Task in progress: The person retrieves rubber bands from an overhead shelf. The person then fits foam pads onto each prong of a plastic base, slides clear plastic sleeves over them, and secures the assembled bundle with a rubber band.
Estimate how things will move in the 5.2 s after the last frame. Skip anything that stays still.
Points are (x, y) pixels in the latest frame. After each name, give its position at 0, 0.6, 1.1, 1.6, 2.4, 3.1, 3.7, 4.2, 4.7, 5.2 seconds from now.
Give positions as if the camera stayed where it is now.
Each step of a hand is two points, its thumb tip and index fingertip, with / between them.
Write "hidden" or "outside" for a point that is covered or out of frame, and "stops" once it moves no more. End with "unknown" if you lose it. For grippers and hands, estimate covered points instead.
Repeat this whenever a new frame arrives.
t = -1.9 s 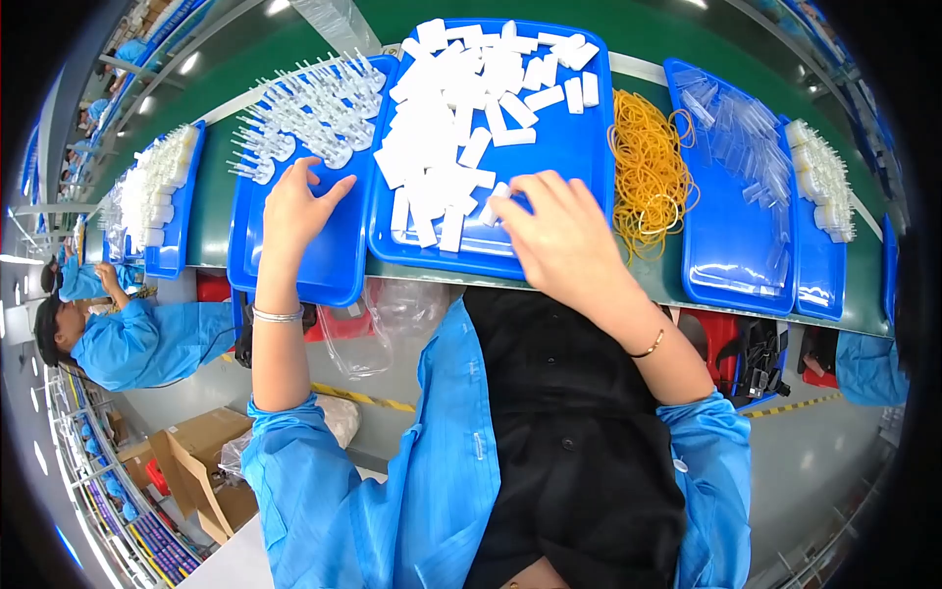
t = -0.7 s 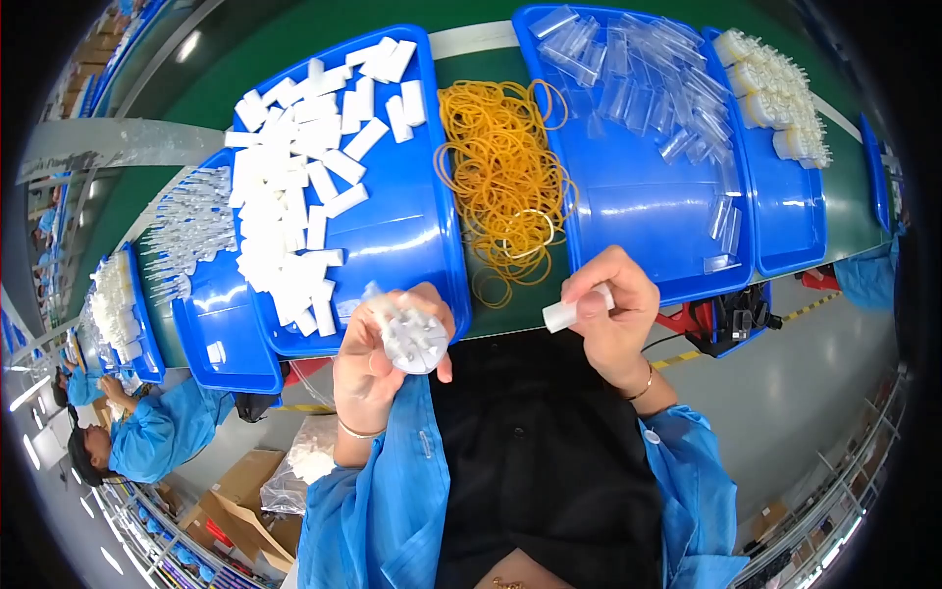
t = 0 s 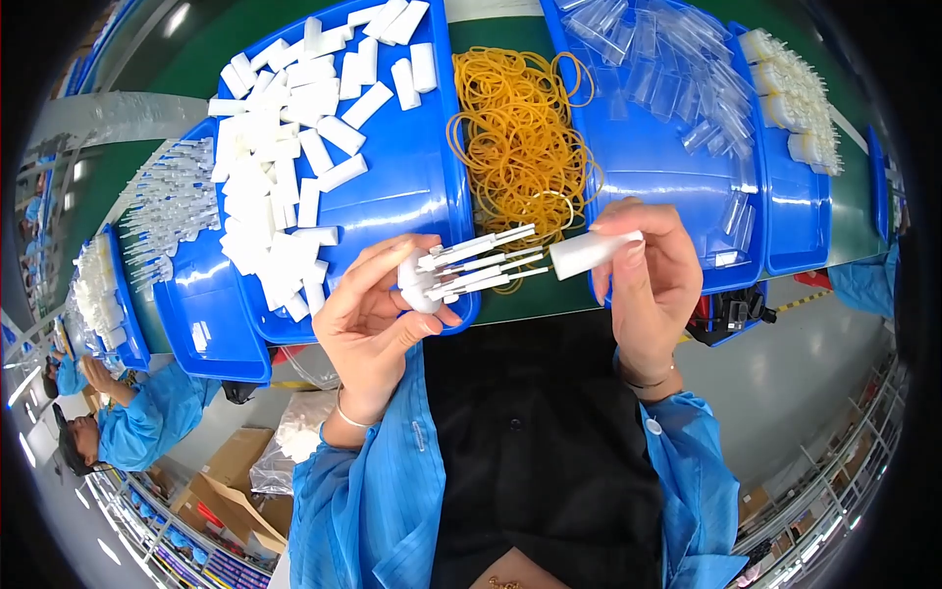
white pronged plastic base: (439, 277) (433, 290) (416, 297) (286, 313) (232, 299) (272, 271) (283, 260) (328, 254) (343, 249) (338, 253)
white foam pad: (593, 252) (538, 267) (470, 297) (327, 312) (264, 302) (315, 270) (330, 253) (381, 246) (396, 249) hidden
white foam pad: hidden hidden hidden hidden hidden hidden (401, 169) (470, 195) (458, 217) (399, 247)
pile of white foam pads: (291, 152) (291, 152) (291, 152) (291, 152) (345, 174) stops
left hand: (438, 326)/(401, 230) (454, 338)/(406, 259) (449, 341)/(406, 266) (306, 347)/(293, 275) (239, 316)/(233, 278) (279, 295)/(279, 238) (289, 288)/(278, 236) (344, 292)/(320, 229) (355, 279)/(337, 218) (348, 277)/(334, 218)
right hand: (619, 253)/(606, 220) (570, 260)/(540, 241) (501, 299)/(506, 276) (420, 145)/(396, 111) (291, 153)/(271, 147) (385, 142)/(336, 135) (418, 158)/(406, 144) (500, 185)/(476, 161) (478, 212)/(458, 192) (428, 242)/(412, 219)

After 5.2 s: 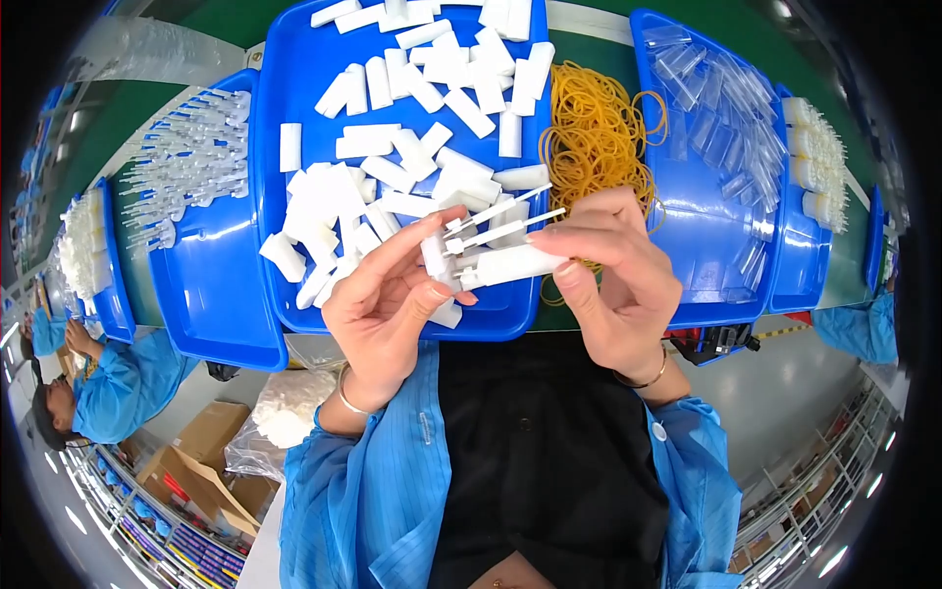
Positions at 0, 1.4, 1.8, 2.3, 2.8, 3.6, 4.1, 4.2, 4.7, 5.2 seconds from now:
white pronged plastic base: (447, 258) (365, 268) (399, 281) (443, 283) (366, 269) (370, 275) (430, 271) (443, 275) (457, 281) (440, 281)
white foam pad: hidden (517, 203) (535, 237) (495, 284) (399, 278) hidden hidden hidden hidden hidden
white foam pad: hidden (504, 180) (504, 180) (504, 180) (504, 180) (536, 209) (578, 233) (573, 239) (566, 248) (519, 267)
left hand: (447, 283)/(431, 214) (363, 292)/(348, 237) (406, 310)/(381, 249) (457, 313)/(432, 248) (364, 293)/(349, 225) (374, 307)/(362, 252) (448, 302)/(414, 238) (461, 306)/(431, 243) (481, 315)/(450, 249) (465, 312)/(434, 247)
right hand: (548, 263)/(541, 239) (543, 190)/(530, 163) (568, 218)/(555, 203) (523, 282)/(525, 258) (521, 229)/(531, 188) (536, 216)/(528, 194) (617, 208)/(573, 200) (609, 218)/(568, 211) (593, 232)/(569, 213) (547, 258)/(529, 244)

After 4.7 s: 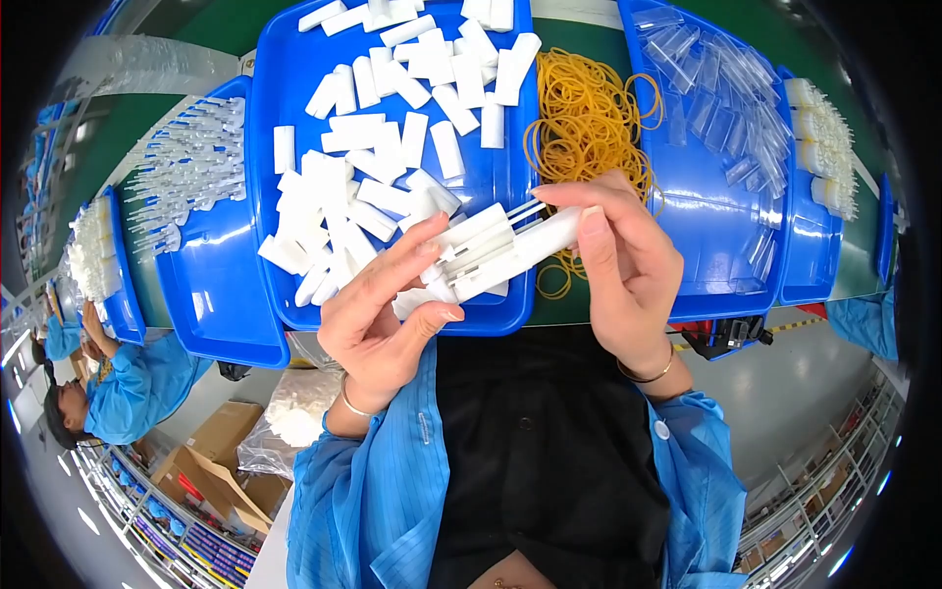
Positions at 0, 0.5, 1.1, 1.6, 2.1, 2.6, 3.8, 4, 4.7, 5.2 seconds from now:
white pronged plastic base: (440, 274) (423, 275) (383, 277) (337, 274) (355, 271) (365, 261) (424, 288) (425, 291) (419, 285) (417, 281)
white foam pad: (551, 237) (500, 258) (435, 291) (369, 289) hidden hidden hidden hidden hidden hidden
white foam pad: (447, 150) (447, 150) (447, 150) (452, 139) (512, 184) (551, 175) (586, 253) (588, 251) (529, 245) (474, 276)
left hand: (467, 308)/(430, 242) (450, 306)/(415, 241) (401, 310)/(375, 238) (330, 299)/(336, 246) (354, 289)/(348, 246) (365, 278)/(350, 228) (447, 321)/(415, 262) (449, 323)/(419, 267) (445, 314)/(412, 254) (442, 311)/(404, 242)
right hand: (577, 218)/(551, 199) (527, 247)/(508, 233) (475, 261)/(471, 223) (468, 179)/(449, 153) (527, 176)/(499, 163) (544, 179)/(545, 153) (613, 216)/(607, 213) (617, 221)/(607, 221) (567, 232)/(545, 210) (506, 273)/(500, 259)

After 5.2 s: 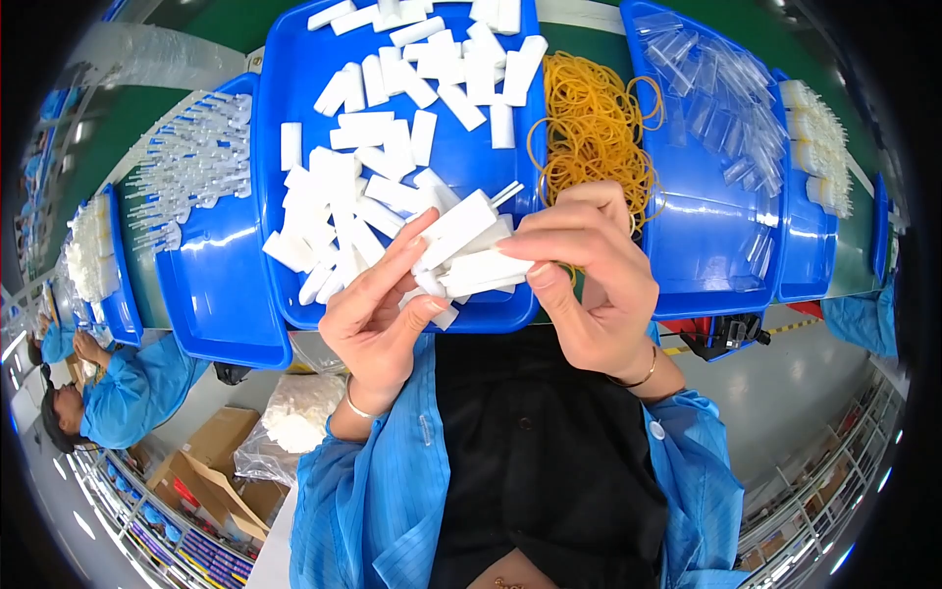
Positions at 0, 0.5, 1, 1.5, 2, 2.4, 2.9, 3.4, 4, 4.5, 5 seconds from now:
white pronged plastic base: (430, 274) (462, 257) (463, 254) (522, 285) (524, 283) (525, 280) (527, 285) (517, 285) (512, 281) (504, 286) (494, 287)
clear plastic sleeve: hidden hidden hidden (708, 234) (661, 278) (676, 290) (672, 319) (662, 269) (631, 278) (599, 296) (600, 311)
left hand: (455, 304)/(417, 235) (472, 292)/(447, 222) (463, 287)/(442, 220) (528, 323)/(513, 254) (526, 324)/(518, 270) (529, 316)/(516, 262) (530, 315)/(527, 267) (521, 314)/(513, 264) (518, 312)/(512, 266) (547, 328)/(543, 294) (547, 322)/(547, 298)
right hand: (521, 264)/(516, 249) (676, 224)/(707, 183) (730, 118)/(740, 106) (711, 259)/(725, 230) (694, 271)/(673, 255) (710, 278)/(698, 258) (688, 315)/(694, 280) (687, 278)/(687, 247) (644, 292)/(653, 261) (624, 307)/(631, 281) (627, 313)/(625, 288)

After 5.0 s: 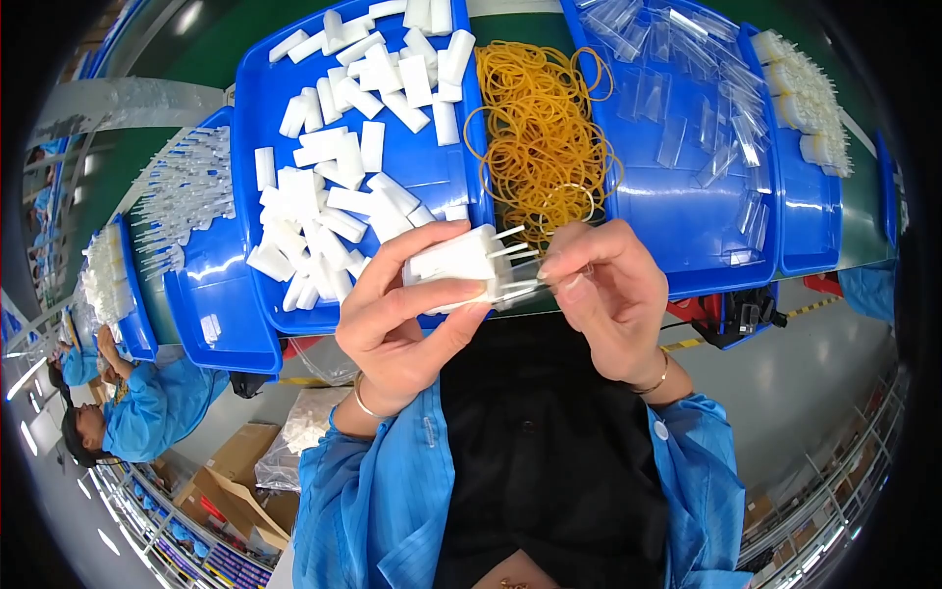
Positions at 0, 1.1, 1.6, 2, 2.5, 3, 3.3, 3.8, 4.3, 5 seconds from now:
white pronged plastic base: (421, 275) (441, 283) (455, 298) (453, 308) (457, 320) (459, 293) (450, 279) (467, 292) (466, 300) (450, 291)
clear plastic sleeve: (527, 290) (547, 269) (551, 289) (530, 302) (516, 319) (521, 294) (503, 298) (521, 318) (526, 313) hidden
clear plastic sleeve: (671, 141) (671, 141) (671, 141) (671, 141) (671, 141) (671, 141) (671, 141) (687, 158) (598, 278) (550, 299)
left hand: (484, 308)/(473, 282) (464, 318)/(446, 242) (478, 362)/(453, 255) (481, 368)/(454, 270) (493, 379)/(463, 277) (482, 368)/(451, 237) (450, 331)/(441, 225) (463, 339)/(473, 249) (487, 357)/(471, 291) (505, 336)/(490, 296)
right hand: (560, 290)/(552, 263) (589, 255)/(552, 235) (663, 247)/(504, 175) (624, 282)/(479, 187) (592, 313)/(468, 199) (560, 274)/(487, 192) (678, 155)/(711, 153) (702, 174)/(711, 160) (641, 269)/(634, 242) (590, 301)/(595, 278)

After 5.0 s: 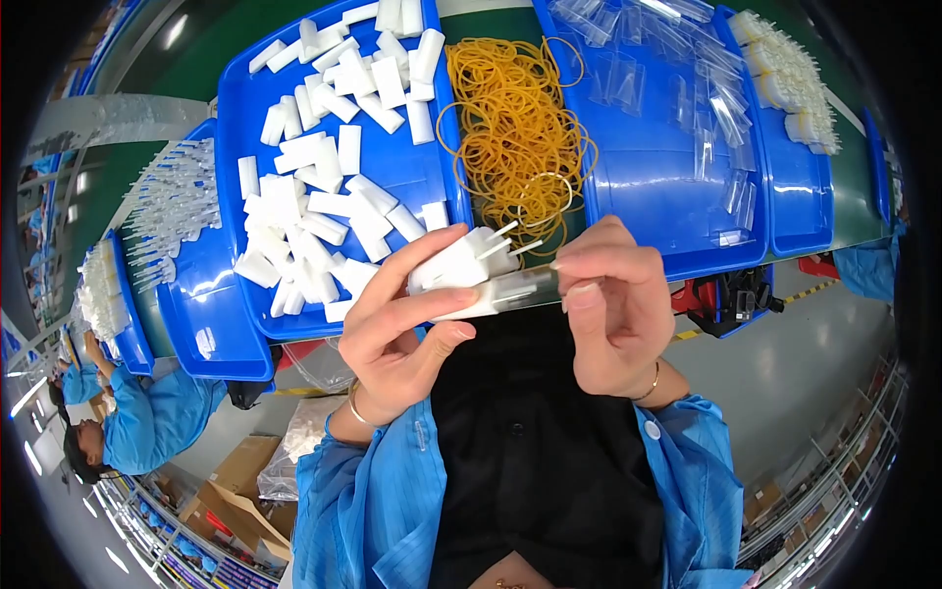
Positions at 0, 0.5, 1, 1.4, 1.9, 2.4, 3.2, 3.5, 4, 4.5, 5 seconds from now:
white pronged plastic base: (422, 284) (411, 285) (434, 289) (442, 300) (442, 317) (437, 283) (438, 290) (428, 296) (417, 290) stops
clear plastic sleeve: (524, 287) (519, 291) (538, 272) (542, 277) (495, 312) (489, 284) hidden hidden hidden hidden hidden
clear plastic sleeve: hidden hidden hidden hidden hidden hidden (639, 248) (583, 262) (543, 275) (518, 276) (502, 290)
left hand: (481, 327)/(463, 287) (480, 315)/(464, 288) (456, 333)/(448, 282) (472, 356)/(443, 256) (467, 377)/(439, 285) (453, 343)/(420, 226) (460, 335)/(447, 261) (445, 339)/(433, 282) (451, 337)/(425, 283) (447, 328)/(420, 279) (473, 328)/(462, 300)
right hand: (564, 286)/(567, 261) (549, 295)/(547, 273) (551, 272)/(545, 250) (604, 239)/(533, 165) (546, 309)/(472, 207) (641, 246)/(634, 150) (633, 276)/(621, 227) (594, 273)/(597, 240) (567, 277)/(568, 247) (547, 279)/(549, 254) (543, 292)/(547, 264)

